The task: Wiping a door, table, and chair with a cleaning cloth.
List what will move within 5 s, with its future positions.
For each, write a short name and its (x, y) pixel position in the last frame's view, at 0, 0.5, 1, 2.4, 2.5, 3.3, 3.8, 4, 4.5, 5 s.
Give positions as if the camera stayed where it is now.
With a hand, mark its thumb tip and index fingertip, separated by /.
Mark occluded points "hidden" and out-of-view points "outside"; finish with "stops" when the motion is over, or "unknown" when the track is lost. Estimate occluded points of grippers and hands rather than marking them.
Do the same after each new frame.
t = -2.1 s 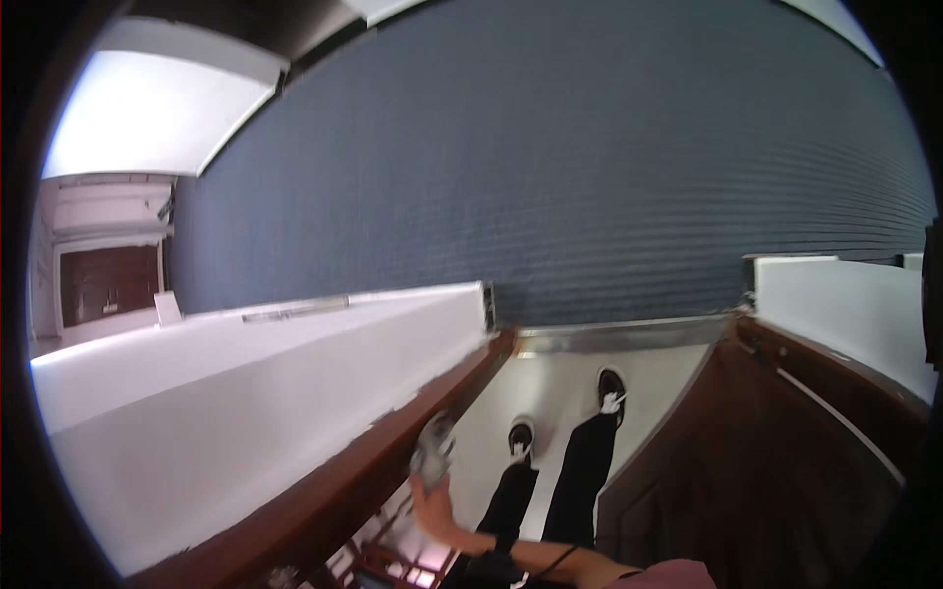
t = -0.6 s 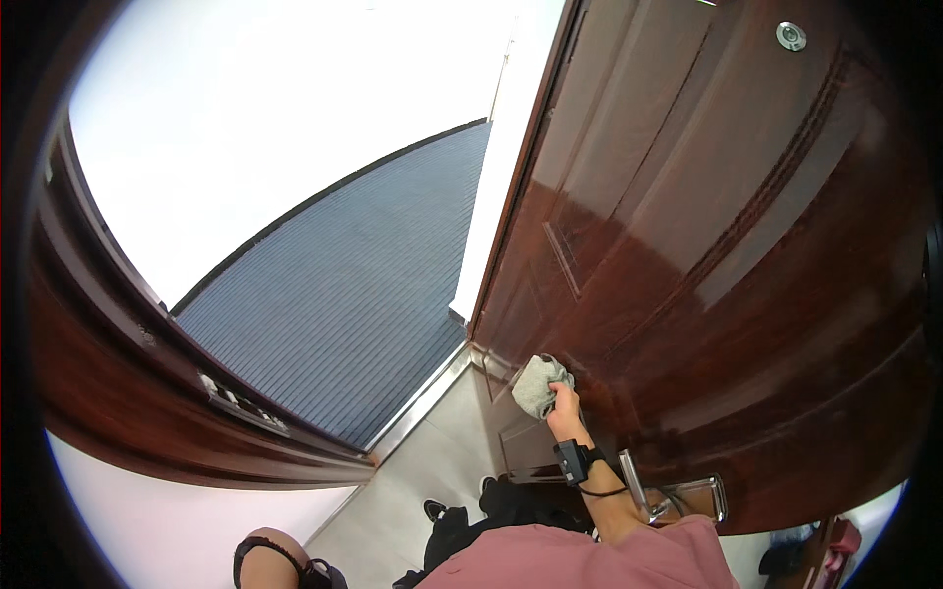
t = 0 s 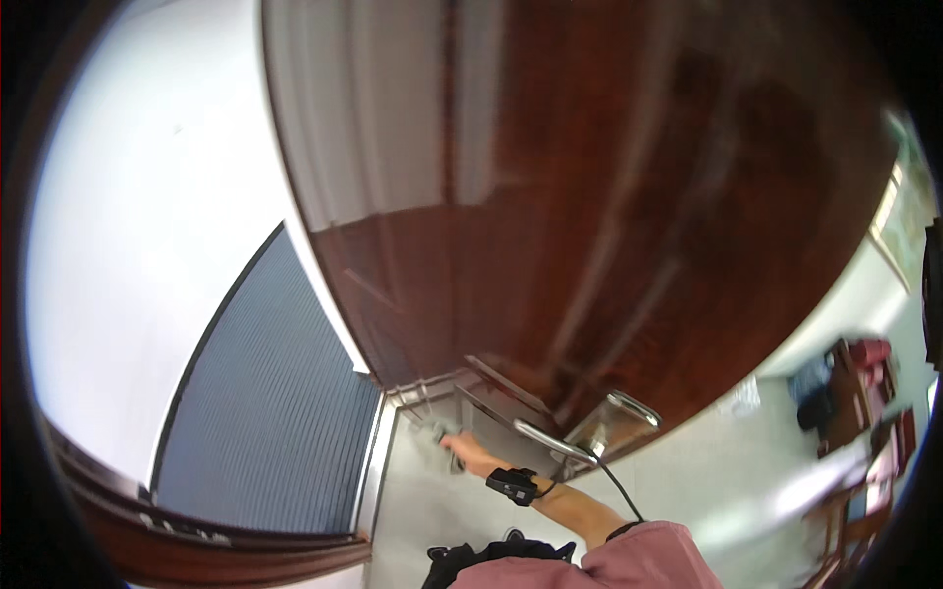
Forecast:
grey cleaning cloth: (439, 439) (411, 473) (394, 454) (527, 509) (524, 517) (568, 552) (591, 567) (623, 552) (728, 428) (869, 323)
dark brown wooden door: (538, 221) (490, 232) (549, 243) (614, 275) (614, 275) (614, 275) (614, 275) (590, 201) (562, 200) (553, 173)
right hand: (441, 443)/(443, 447) (409, 465)/(406, 466) (383, 457)/(380, 457) (530, 515)/(526, 518) (538, 533)/(530, 533) (551, 564)/(550, 566) (589, 566)/(583, 565) (630, 552)/(625, 543) (689, 463)/(716, 437) (831, 380)/(859, 345)

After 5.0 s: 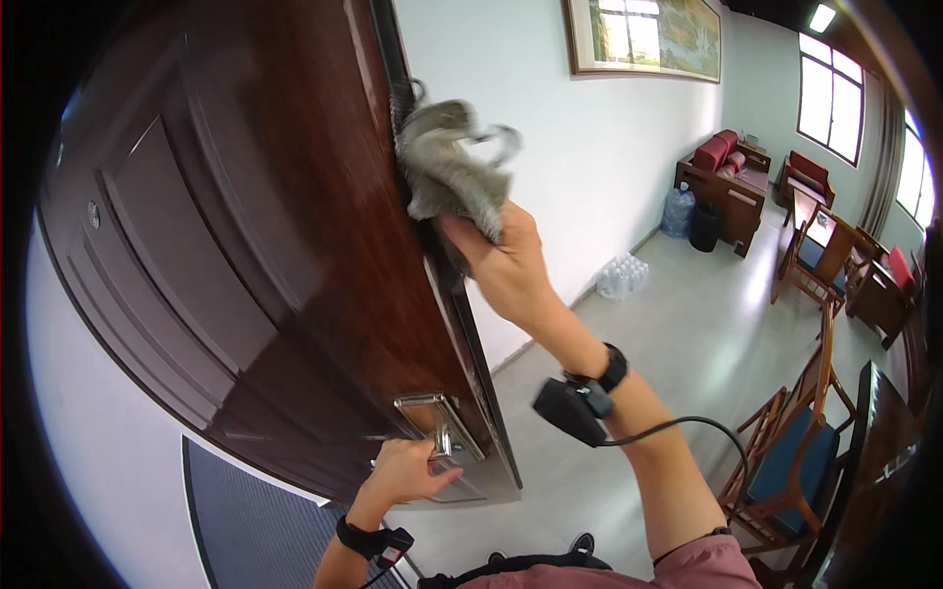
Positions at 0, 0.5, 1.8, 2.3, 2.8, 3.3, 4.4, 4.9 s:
grey cleaning cloth: (449, 165) (524, 367) (511, 305) (487, 370) (652, 551) (635, 584) (817, 357) (825, 330)
dark brown wooden door: (250, 280) (222, 241) (218, 225) (251, 237) (277, 274) (314, 273) hidden hidden
left hand: (458, 470)/(429, 468) (455, 465)/(431, 466) (446, 439)/(434, 446) (436, 416)/(421, 424) (438, 411)/(425, 420) (442, 412)/(422, 413) (524, 530)/(505, 518) (612, 387)/(598, 383)
right hand: (466, 230)/(451, 188) (532, 374)/(525, 362) (499, 321)/(497, 300) (484, 392)/(486, 382) (653, 536)/(658, 537) (643, 583)/outside (806, 371)/(806, 367) (820, 339)/(828, 321)

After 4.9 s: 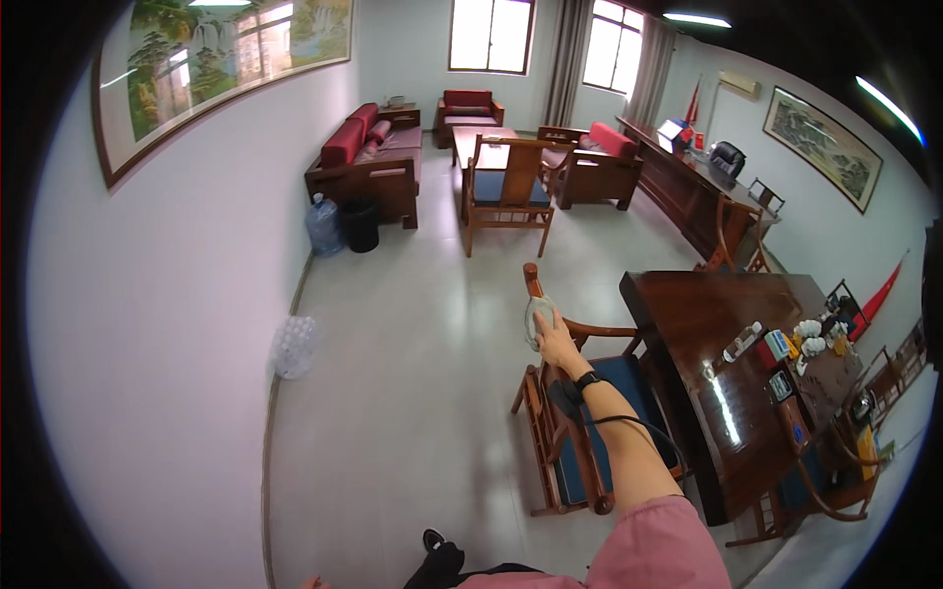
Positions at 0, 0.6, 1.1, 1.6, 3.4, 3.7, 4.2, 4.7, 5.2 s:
grey cleaning cloth: (538, 321) (540, 327) (515, 272) (515, 283) (475, 188) (461, 167) (494, 156) (514, 141) (529, 146)
left hand: (328, 587)/(316, 578) (326, 456)/(321, 447) (356, 350)/(350, 348) (409, 289)/(407, 290) (464, 172)/(476, 172) (455, 167)/(462, 169) (464, 152)/(472, 146) (477, 147)/(483, 143) (477, 143)/(489, 146)
right hand: (536, 336)/(537, 307) (545, 362)/(544, 322) (526, 289)/(522, 267) (516, 277)/(516, 281) (489, 184)/(487, 187) (481, 168)/(484, 172) (496, 151)/(497, 155) (509, 143)/(514, 142) (526, 147)/(531, 146)

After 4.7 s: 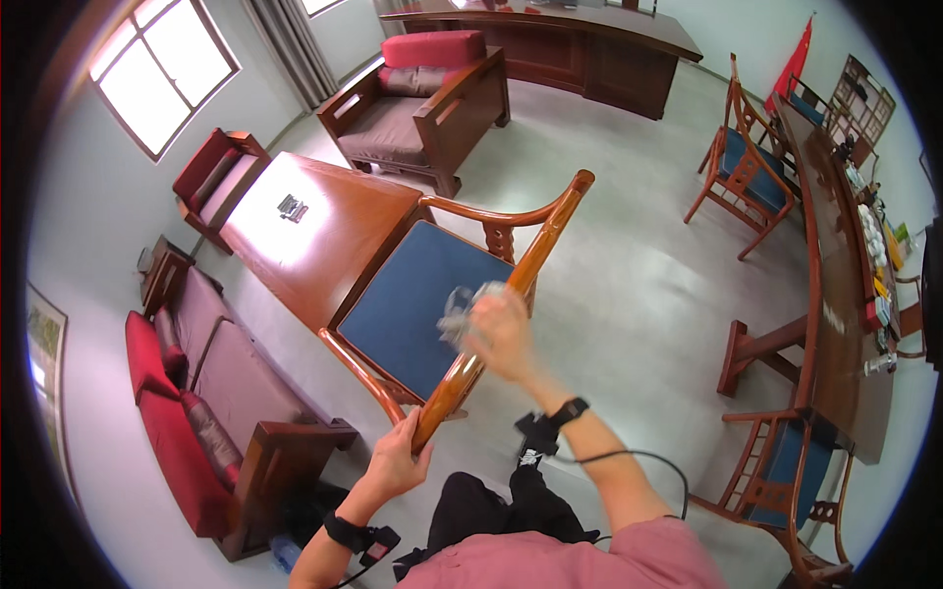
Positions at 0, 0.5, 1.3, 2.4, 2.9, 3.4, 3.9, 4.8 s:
grey cleaning cloth: (471, 315) (500, 273) (591, 219) (564, 173) (509, 217) (443, 210) (469, 217) (451, 240)
left hand: (430, 449)/(412, 408) (443, 474)/(436, 401) (499, 350)/(481, 336) (540, 304)/(519, 273) (552, 296)/(533, 277) (558, 279)/(515, 264) (553, 245)/(526, 284) (572, 332)/(577, 366)
right hand: (467, 340)/(475, 320) (506, 291)/(513, 274) (595, 238)/(591, 228) (567, 182)/(558, 194) (522, 236)/(517, 242) (458, 230)/(447, 227) (484, 240)/(461, 224) (455, 247)/(460, 244)

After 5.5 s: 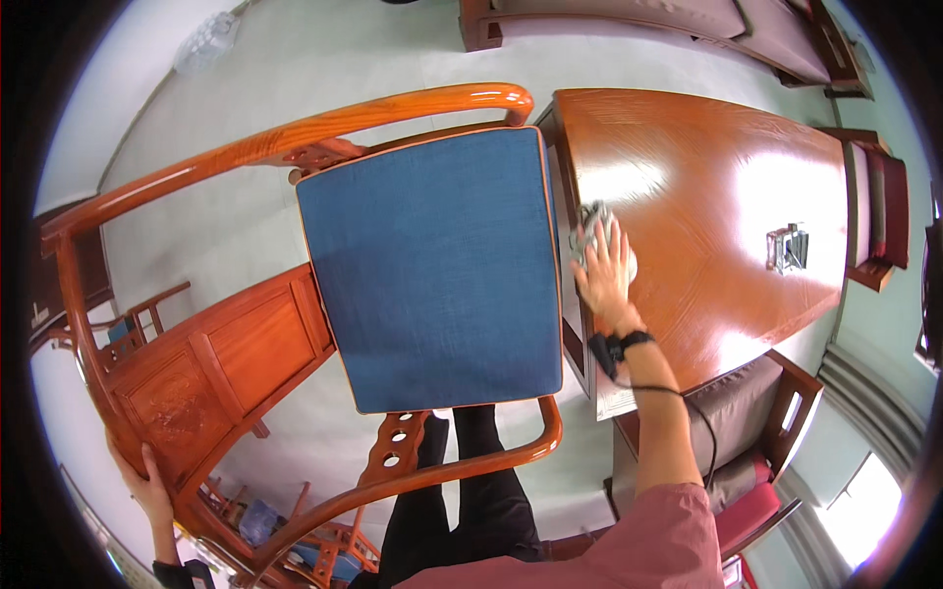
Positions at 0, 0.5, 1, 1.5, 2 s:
grey cleaning cloth: (595, 239) (588, 226) (546, 320) (496, 254) (417, 298)
right hand: (577, 263)/(588, 242) (571, 260)/(567, 237) (539, 350)/(525, 320) (412, 222)/(400, 198) (425, 297)/(418, 279)

